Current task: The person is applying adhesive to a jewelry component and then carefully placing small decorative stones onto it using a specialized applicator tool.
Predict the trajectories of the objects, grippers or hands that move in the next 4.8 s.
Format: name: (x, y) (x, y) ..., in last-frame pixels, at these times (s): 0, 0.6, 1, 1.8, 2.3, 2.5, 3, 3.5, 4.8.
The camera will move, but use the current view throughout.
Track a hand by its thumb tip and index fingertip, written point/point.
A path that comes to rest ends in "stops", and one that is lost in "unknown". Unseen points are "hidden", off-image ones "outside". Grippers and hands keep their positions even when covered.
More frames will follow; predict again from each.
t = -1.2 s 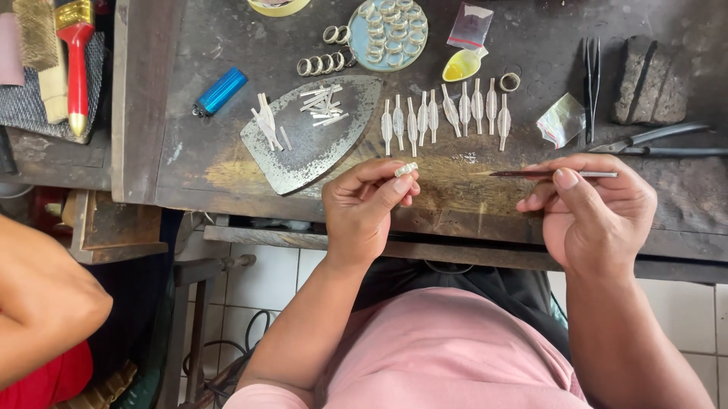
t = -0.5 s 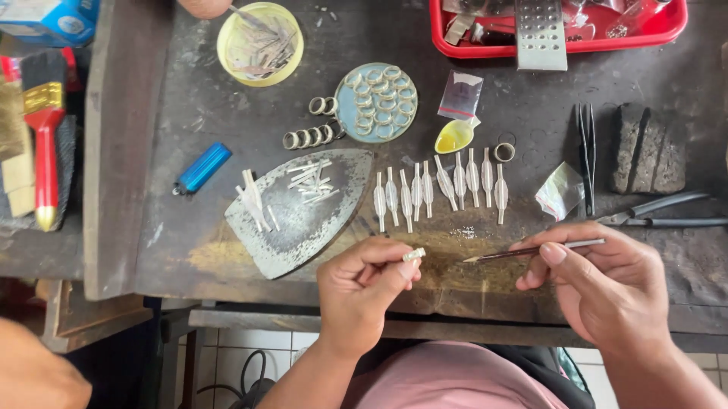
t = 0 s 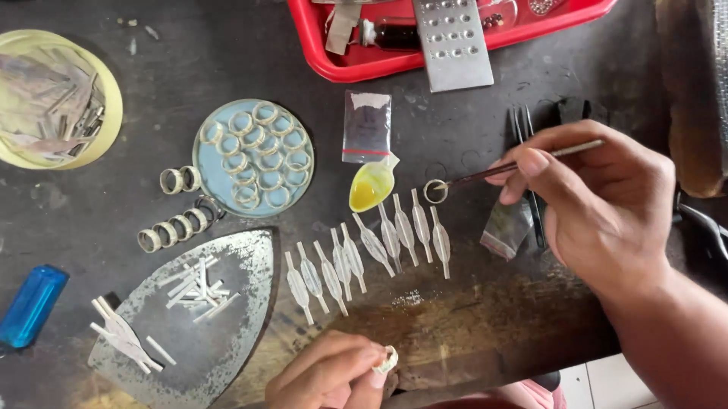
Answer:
silver filigree ring: (386, 359) (382, 342) (383, 346) (375, 354) (369, 387) (361, 379) (366, 370) (368, 370) (368, 376)
thin brown applicator brush with silver end: (518, 165) (448, 154) (435, 162) (446, 163) (503, 228) (517, 338) (461, 367) (458, 364) (432, 174)
left hand: (387, 366)/(389, 342) (383, 349)/(381, 325) (377, 371)/(376, 331) (370, 346)/(367, 334) (362, 390)/(361, 382) (350, 379)/(351, 379) (357, 373)/(357, 389) (357, 372)/(357, 390) (365, 381)/(362, 385)
right hand: (520, 156)/(514, 154) (450, 150)/(450, 150) (434, 160)/(433, 160) (446, 158)/(443, 161) (500, 220)/(503, 216) (523, 336)/(514, 316) (478, 384)/(469, 355) (469, 379)/(461, 351) (426, 167)/(427, 173)

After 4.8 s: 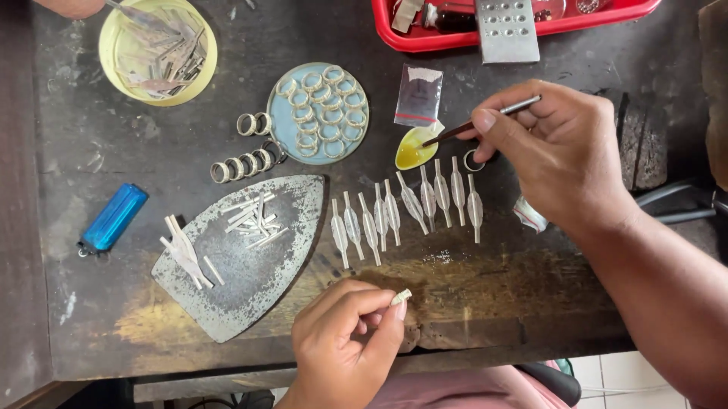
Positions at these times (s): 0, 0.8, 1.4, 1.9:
thin brown applicator brush with silver end: (480, 122) (493, 128) (491, 292) (484, 289)
right hand: (475, 114)/(475, 121) (494, 117)/(495, 120) (507, 298)/(500, 282) (494, 294)/(489, 280)

